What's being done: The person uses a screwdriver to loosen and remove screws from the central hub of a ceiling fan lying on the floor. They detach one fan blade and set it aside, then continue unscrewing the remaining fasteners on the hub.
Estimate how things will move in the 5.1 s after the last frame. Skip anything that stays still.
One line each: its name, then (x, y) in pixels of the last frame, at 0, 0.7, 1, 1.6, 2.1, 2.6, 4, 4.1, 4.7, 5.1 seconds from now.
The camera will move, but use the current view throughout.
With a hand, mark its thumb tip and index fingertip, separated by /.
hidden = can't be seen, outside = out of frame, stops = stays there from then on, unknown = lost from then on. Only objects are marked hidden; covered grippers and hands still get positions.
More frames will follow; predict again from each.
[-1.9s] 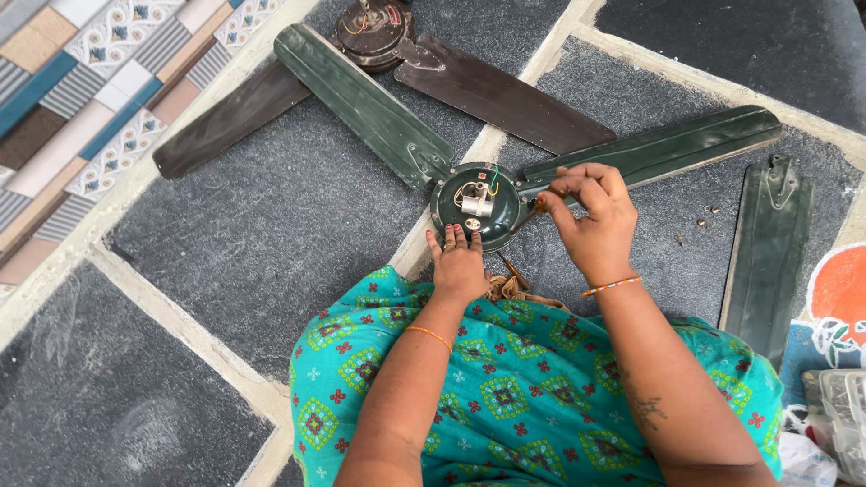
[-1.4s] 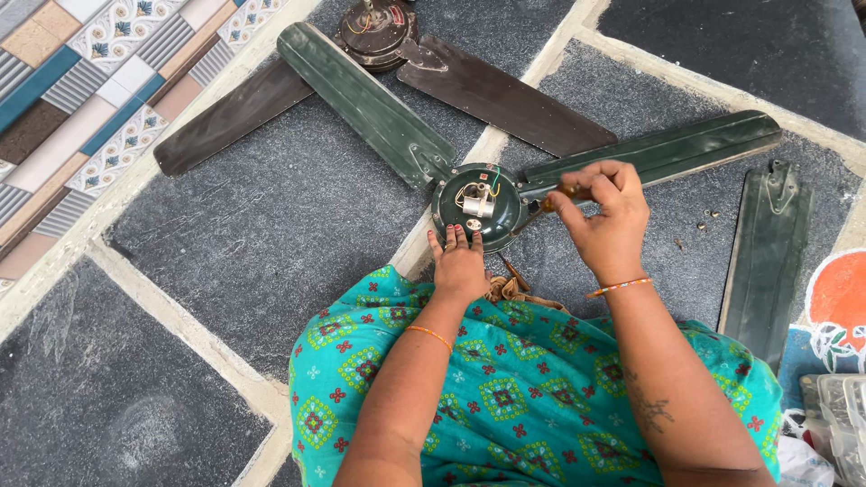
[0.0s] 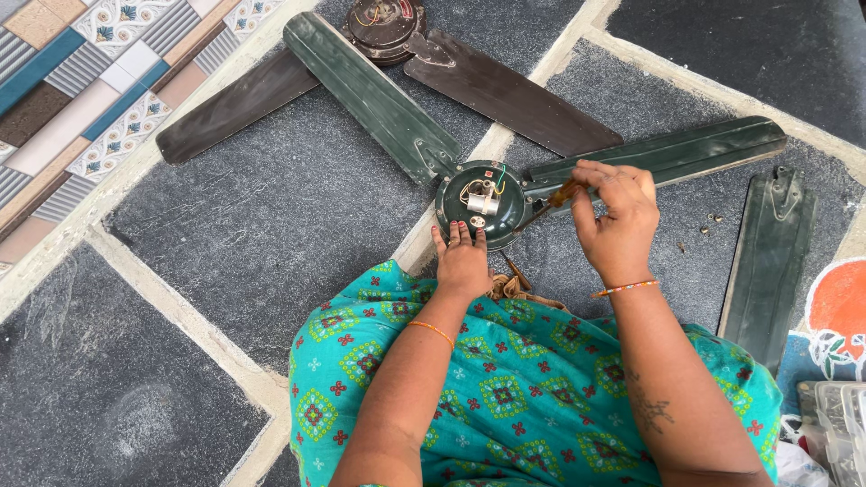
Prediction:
yellow-handled screwdriver: (548, 204) (547, 206) (550, 208) (552, 208) (626, 223) (564, 261) (551, 269) stops
small metal screw: hidden hidden hidden hidden hidden hidden hidden hidden (539, 194) (657, 158)
left hand: (488, 272)/(476, 229) (489, 273)/(476, 229) (489, 272)/(477, 230) (488, 272)/(476, 230) (490, 268)/(477, 226) (494, 272)/(483, 230) (486, 257)/(486, 229) (486, 256)/(486, 228) (486, 254)/(486, 229) (489, 262)/(481, 229)
right hand: (575, 190)/(576, 177) (562, 190)/(571, 187) (570, 188)/(577, 183) (579, 189)/(576, 177) (675, 183)/(676, 174) (600, 236)/(598, 235) (523, 226)/(527, 221) (525, 228)/(526, 221) (547, 201)/(549, 202) (666, 171)/(664, 160)

